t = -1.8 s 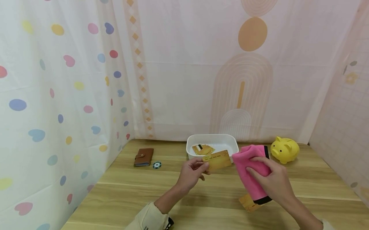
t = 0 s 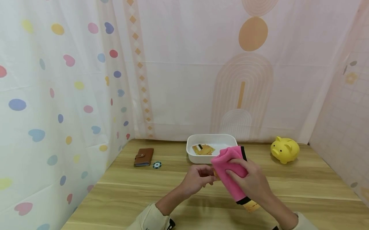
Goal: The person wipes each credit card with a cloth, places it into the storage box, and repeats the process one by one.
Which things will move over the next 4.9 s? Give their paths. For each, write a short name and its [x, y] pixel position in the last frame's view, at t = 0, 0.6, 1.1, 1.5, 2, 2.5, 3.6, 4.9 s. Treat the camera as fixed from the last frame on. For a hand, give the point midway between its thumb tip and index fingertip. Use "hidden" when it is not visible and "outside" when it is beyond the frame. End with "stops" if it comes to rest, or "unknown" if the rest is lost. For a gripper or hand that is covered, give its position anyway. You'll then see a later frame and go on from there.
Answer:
pink cloth with black trim: [231, 172] [239, 171] [244, 170] [247, 172] [248, 173] [252, 174] [267, 180] [270, 181]
gold credit card: [215, 174] [218, 169] [218, 166] [210, 155] stops
gold credit card: [252, 206] [252, 206] [252, 206] [252, 206] [252, 206] [252, 206] [254, 200] [247, 199]
left hand: [208, 176] [204, 173] [200, 169] [194, 158] [190, 152] [202, 162] [236, 197] [228, 197]
right hand: [219, 167] [226, 165] [231, 163] [234, 165] [235, 167] [237, 168] [253, 172] [256, 173]

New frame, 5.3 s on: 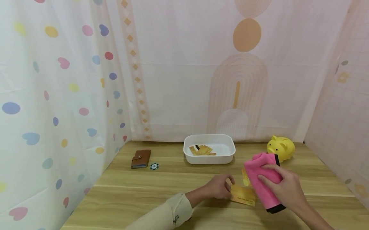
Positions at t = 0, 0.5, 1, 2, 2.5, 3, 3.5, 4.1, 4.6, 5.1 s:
pink cloth with black trim: [265, 180] [257, 182] [246, 180] [243, 179] [250, 179] [254, 177] [258, 175] [259, 176] [257, 176] [250, 175]
gold credit card: [243, 195] [235, 183] [227, 175] [227, 177] [229, 175] [228, 173] [227, 169] [225, 174] [221, 167] [221, 163]
left hand: [224, 190] [220, 179] [217, 172] [217, 172] [215, 173] [211, 171] [206, 167] [204, 167] [203, 165] [206, 169]
right hand: [250, 172] [242, 173] [232, 173] [230, 173] [236, 173] [241, 171] [245, 169] [246, 169] [244, 169] [236, 168]

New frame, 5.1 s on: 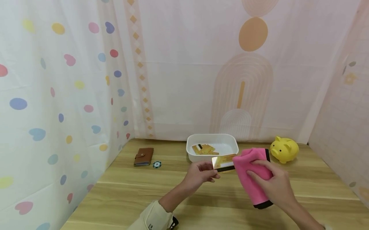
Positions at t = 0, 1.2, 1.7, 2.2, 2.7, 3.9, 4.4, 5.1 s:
pink cloth with black trim: [253, 176] [232, 173] [241, 172] [247, 170] [250, 171] [274, 179] [277, 182] [279, 182]
gold credit card: [224, 163] hidden [222, 170] [221, 164] [214, 151] [209, 150] hidden hidden
left hand: [209, 169] [213, 176] [209, 175] [204, 167] [197, 154] [224, 175] [238, 176] [234, 175]
right hand: [239, 168] [220, 168] [228, 166] [234, 163] [236, 164] [260, 170] [263, 171] [265, 172]

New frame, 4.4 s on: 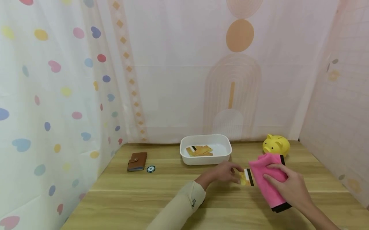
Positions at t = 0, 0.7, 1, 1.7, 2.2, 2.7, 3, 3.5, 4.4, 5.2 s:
pink cloth with black trim: [270, 180] [272, 180] [272, 181] [274, 181] [270, 183] [262, 183] [253, 182] [243, 180] [246, 176] [254, 174]
gold credit card: [247, 178] [243, 180] [243, 192] [243, 191] [239, 194] [234, 178] [229, 174] [228, 181] [229, 174] [230, 172]
left hand: [233, 176] [228, 175] [230, 180] [225, 186] [223, 183] [217, 173] [215, 171] [219, 173] [218, 171] [212, 170]
right hand: [256, 170] [258, 171] [258, 171] [259, 172] [256, 173] [248, 173] [238, 172] [230, 171] [234, 169] [241, 168]

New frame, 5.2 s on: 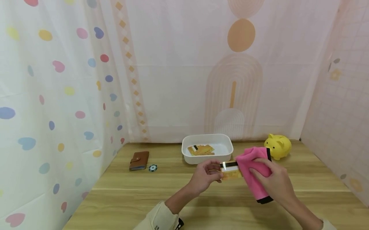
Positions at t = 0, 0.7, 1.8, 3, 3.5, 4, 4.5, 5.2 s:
pink cloth with black trim: [255, 173] [259, 172] [261, 173] [251, 174] [241, 172] [235, 172] [239, 169] [249, 169]
gold credit card: [231, 171] [231, 168] [225, 175] [225, 164] [222, 166] [221, 166] [219, 166] [210, 156]
left hand: [214, 169] [209, 169] [205, 171] [210, 167] [212, 169] [213, 172] [206, 169] [193, 157]
right hand: [242, 167] [246, 165] [247, 166] [238, 166] [228, 164] [223, 165] [226, 162] [235, 161]

